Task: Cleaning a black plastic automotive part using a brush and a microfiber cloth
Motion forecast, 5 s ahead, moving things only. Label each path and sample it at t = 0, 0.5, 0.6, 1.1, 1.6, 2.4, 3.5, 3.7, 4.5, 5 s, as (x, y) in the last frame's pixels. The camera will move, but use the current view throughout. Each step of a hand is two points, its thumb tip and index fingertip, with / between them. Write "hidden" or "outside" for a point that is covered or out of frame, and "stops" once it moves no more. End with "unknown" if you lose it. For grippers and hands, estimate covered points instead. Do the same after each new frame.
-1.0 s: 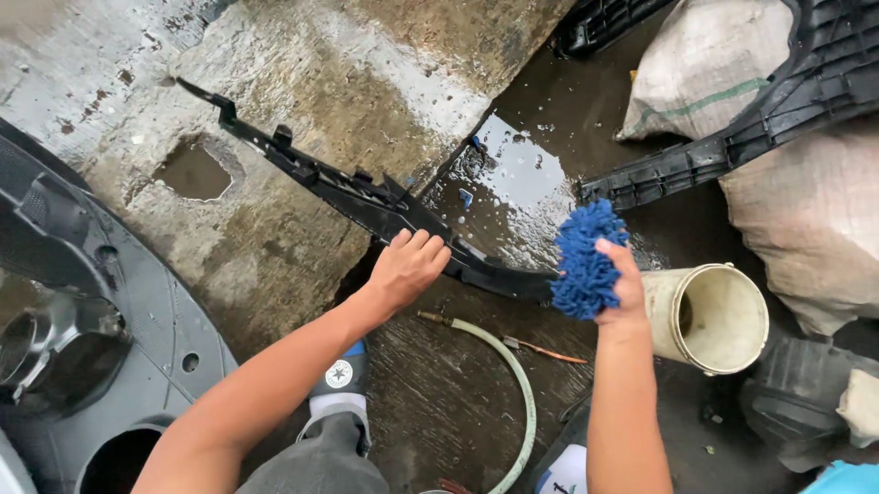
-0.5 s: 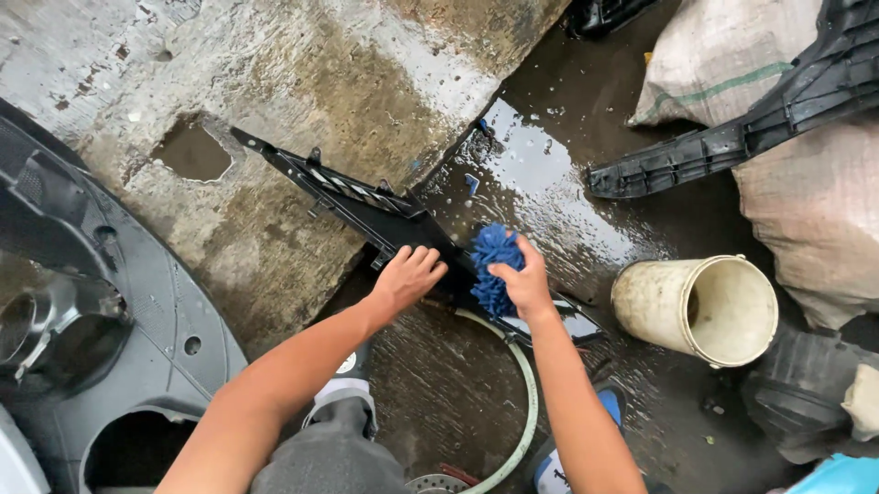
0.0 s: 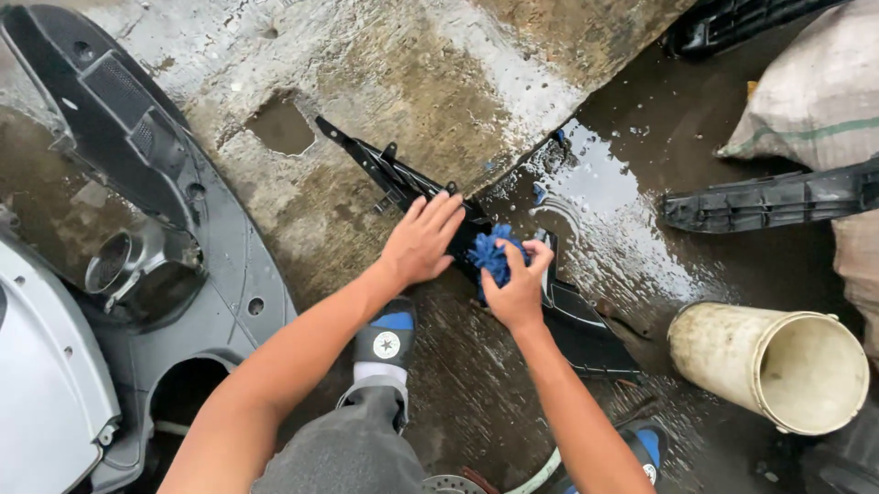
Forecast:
long black plastic fairing panel: (467, 240) (473, 239) (469, 234) (475, 243) (485, 246) (486, 245) (494, 250) (497, 248) (485, 252) (454, 232)
blue microfiber chenille cloth: (494, 257) (460, 247) (472, 261) (496, 286) (531, 311) (527, 287) (582, 329) (561, 301) (511, 301) (358, 166)
left hand: (446, 259)/(462, 209) (439, 260)/(462, 203) (441, 257)/(462, 200) (442, 260)/(464, 201) (445, 260)/(467, 203) (446, 259)/(469, 204) (457, 241)/(476, 206) (455, 240)/(474, 205) (449, 245)/(466, 211) (351, 160)/(356, 154)
right hand: (482, 274)/(498, 244) (472, 265)/(464, 234) (485, 284)/(474, 250) (497, 298)/(491, 269) (529, 304)/(540, 300) (538, 269)/(543, 255) (585, 333)/(597, 316) (554, 306)/(564, 285) (513, 316)/(512, 297) (370, 184)/(353, 154)

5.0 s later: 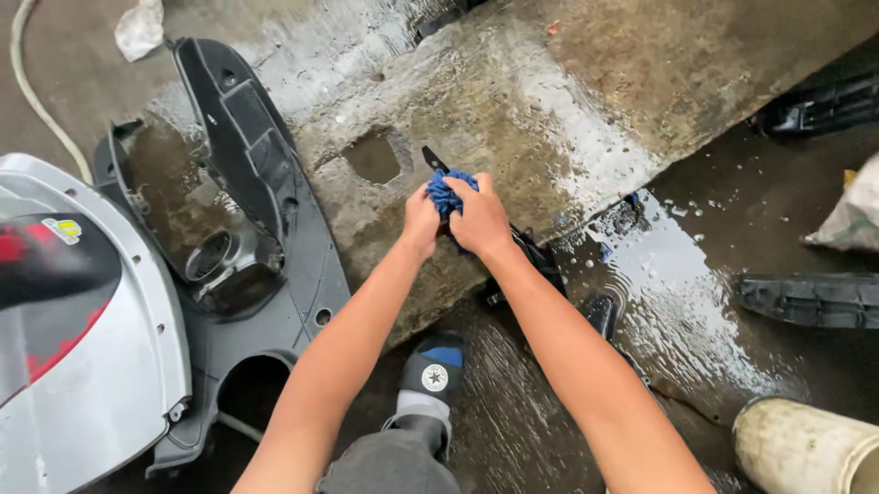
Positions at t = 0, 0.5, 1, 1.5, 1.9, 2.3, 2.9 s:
long black plastic fairing panel: (536, 272) (532, 259) (528, 265) (542, 283) (520, 286) stops
blue microfiber chenille cloth: (450, 193) (457, 196) (458, 209) (514, 258) (453, 240) (389, 221) (315, 264)
left hand: (439, 186)/(445, 181) (441, 183)/(446, 180) (439, 183)/(442, 177) (453, 182)/(444, 176) (447, 201)/(449, 198) (405, 218)/(374, 188) (454, 116)/(429, 23)
right hand: (457, 211)/(446, 182) (464, 209)/(457, 183) (468, 225)/(457, 204) (518, 277)/(511, 263) (471, 233)/(475, 194) (497, 314)/(491, 290) (570, 374)/(588, 355)

